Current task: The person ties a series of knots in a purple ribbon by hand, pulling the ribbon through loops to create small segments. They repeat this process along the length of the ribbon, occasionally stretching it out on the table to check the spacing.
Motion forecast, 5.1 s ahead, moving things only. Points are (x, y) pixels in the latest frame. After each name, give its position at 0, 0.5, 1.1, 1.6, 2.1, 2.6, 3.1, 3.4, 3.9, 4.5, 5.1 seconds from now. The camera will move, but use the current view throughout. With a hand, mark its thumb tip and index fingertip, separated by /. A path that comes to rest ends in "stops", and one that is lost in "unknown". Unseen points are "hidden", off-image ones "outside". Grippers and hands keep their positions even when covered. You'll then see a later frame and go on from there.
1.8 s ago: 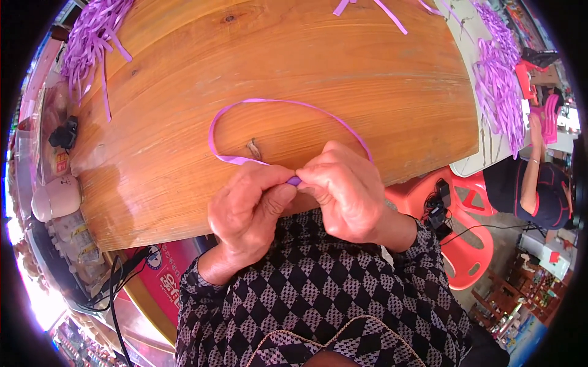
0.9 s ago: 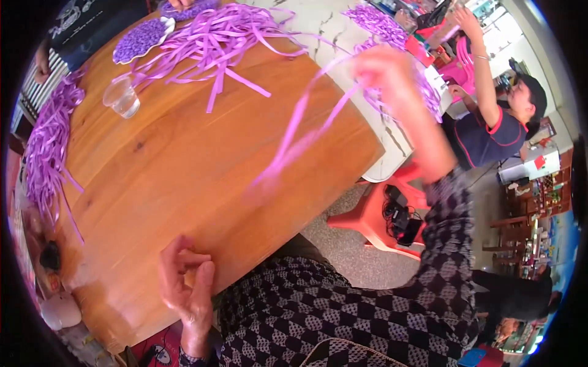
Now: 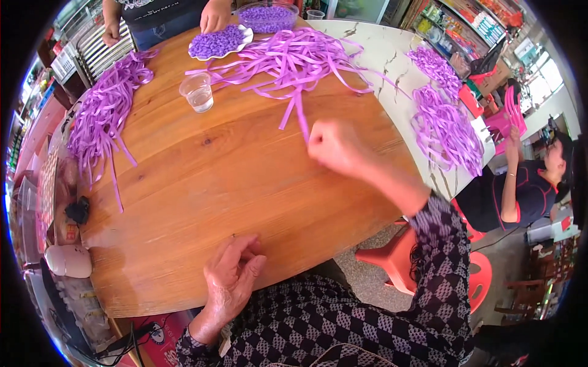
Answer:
purple ribbon with beads: (300, 110) (278, 165) (273, 201) (272, 203) (272, 202) (274, 202) (274, 210) (274, 209) (271, 215) (273, 215) (267, 226)
left hand: (261, 259)/(252, 238) (267, 261)/(254, 249) (249, 237)/(258, 237) (279, 270)/(276, 255) (264, 262)/(254, 253) (255, 260)/(250, 253) (254, 263)/(256, 261) (251, 259)/(249, 256) (256, 263)/(249, 251) (256, 268)/(250, 260) (251, 262)/(243, 255)
right hand: (313, 146)/(318, 147) (302, 234)/(307, 229) (288, 269)/(277, 263) (274, 251)/(274, 244) (263, 251)/(263, 239) (262, 267)/(261, 243) (267, 267)/(263, 254) (262, 260)/(263, 243) (266, 257)/(267, 243) (265, 263)/(265, 247) (261, 270)/(259, 264)

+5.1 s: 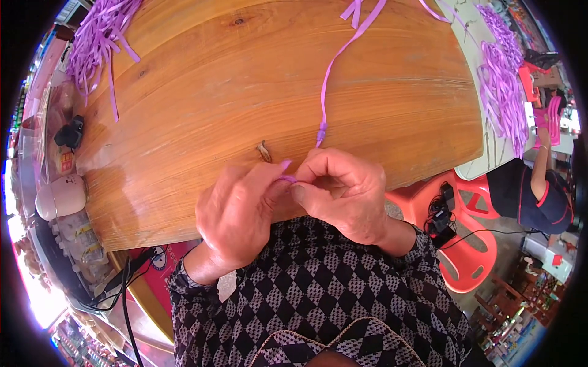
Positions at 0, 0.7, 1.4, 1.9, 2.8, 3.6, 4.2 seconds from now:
purple ribbon with beads: (322, 133) (327, 176) (323, 178) (327, 154) (243, 135) stops
left hand: (284, 183)/(277, 173) (289, 190)/(294, 200) (297, 198)/(299, 178) (258, 208)/(243, 163) (294, 182)/(291, 184) (301, 188)/(303, 177) (302, 195)/(300, 183)
right hand: (296, 195)/(296, 187) (312, 170)/(315, 164) (317, 200)/(320, 187) (325, 194)/(338, 186) (330, 190)/(339, 174) (330, 175)/(327, 169) (322, 198)/(330, 168)

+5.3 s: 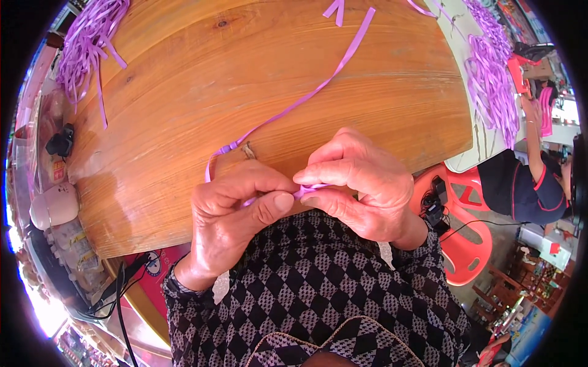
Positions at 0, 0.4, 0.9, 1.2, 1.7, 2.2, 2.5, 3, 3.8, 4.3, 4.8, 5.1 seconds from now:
left hand: (289, 195)/(290, 185) (292, 190)/(287, 179) (291, 191)/(288, 183) (291, 189)/(287, 178) (289, 187)/(288, 189) (288, 186)/(291, 185) (283, 177)/(286, 173) (277, 176)/(280, 172) (278, 175)/(282, 178) (276, 174)/(280, 176) (274, 172)/(287, 167) (291, 194)/(296, 187)
right hand: (304, 200)/(303, 175) (312, 189)/(309, 164) (320, 179)/(315, 166) (313, 183)/(312, 171) (313, 182)/(312, 173) (314, 175)/(310, 173) (313, 175)/(311, 175) (309, 188)/(317, 153) (295, 193)/(302, 178) (289, 195)/(304, 179) (299, 183)/(313, 174) (305, 192)/(318, 178)

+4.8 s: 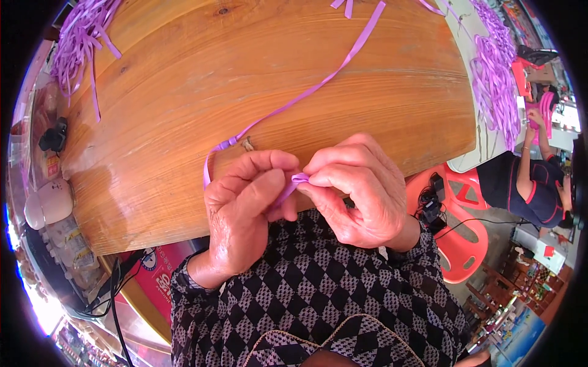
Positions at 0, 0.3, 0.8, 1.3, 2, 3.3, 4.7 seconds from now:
purple ribbon with beads: (227, 143) (227, 143) (228, 143) (231, 143) (229, 143) (230, 143) (215, 154)
left hand: (276, 170)/(289, 164) (294, 193)/(298, 185) (302, 199)/(302, 189) (299, 203)/(297, 193) (303, 207)/(299, 197) (277, 225)/(269, 215) (279, 168)/(274, 137)
right hand: (302, 181)/(318, 174) (308, 190)/(323, 178) (310, 211)/(325, 184) (311, 209)/(319, 189) (315, 208)/(322, 193) (328, 226)/(334, 220) (292, 150)/(290, 144)

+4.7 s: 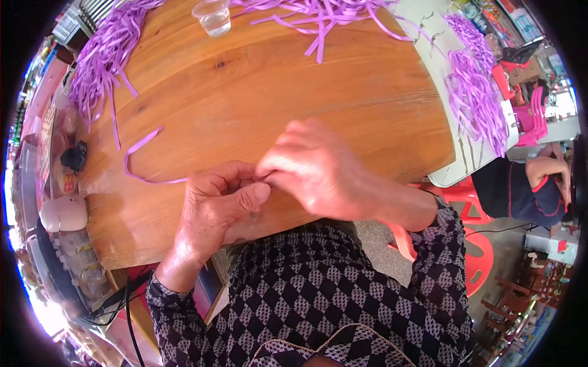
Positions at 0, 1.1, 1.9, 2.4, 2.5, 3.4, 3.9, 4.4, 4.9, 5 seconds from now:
purple ribbon with beads: (216, 182) (209, 203) (205, 203) (201, 214) (203, 215) (204, 215) (187, 210) (198, 222) stops
left hand: (263, 191)/(261, 170) (274, 216)/(269, 206) (268, 214)/(267, 213) (260, 198)/(264, 202) (264, 201)/(268, 204) (276, 205)/(278, 193) (238, 209)/(221, 179) (280, 229)/(281, 191) (279, 207)/(278, 208) (275, 205)/(275, 208)
right hand: (274, 179)/(271, 173) (274, 199)/(277, 189) (279, 212)/(279, 179) (278, 213)/(280, 198) (278, 212)/(279, 197) (285, 218)/(290, 204) (300, 225)/(308, 219) (295, 221)/(304, 217) (299, 202)/(300, 203) (301, 201)/(301, 200)

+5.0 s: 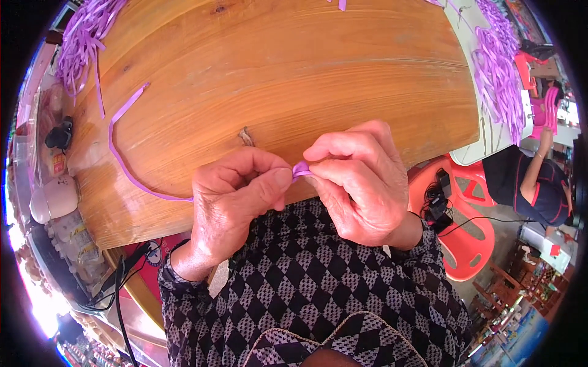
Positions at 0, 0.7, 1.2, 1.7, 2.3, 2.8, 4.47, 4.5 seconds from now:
left hand: (287, 173)/(286, 175) (283, 189)/(282, 171) (293, 186)/(294, 175) (298, 186)/(299, 175) (289, 187)/(291, 177) (294, 181)/(290, 175) (292, 200)/(285, 199) (291, 202)/(284, 201)
right hand: (318, 169)/(322, 168) (312, 175)/(323, 171) (304, 184)/(314, 172) (291, 207)/(282, 169) (300, 195)/(310, 176) (299, 197)/(301, 168) (307, 212)/(317, 203) (309, 214)/(319, 206)

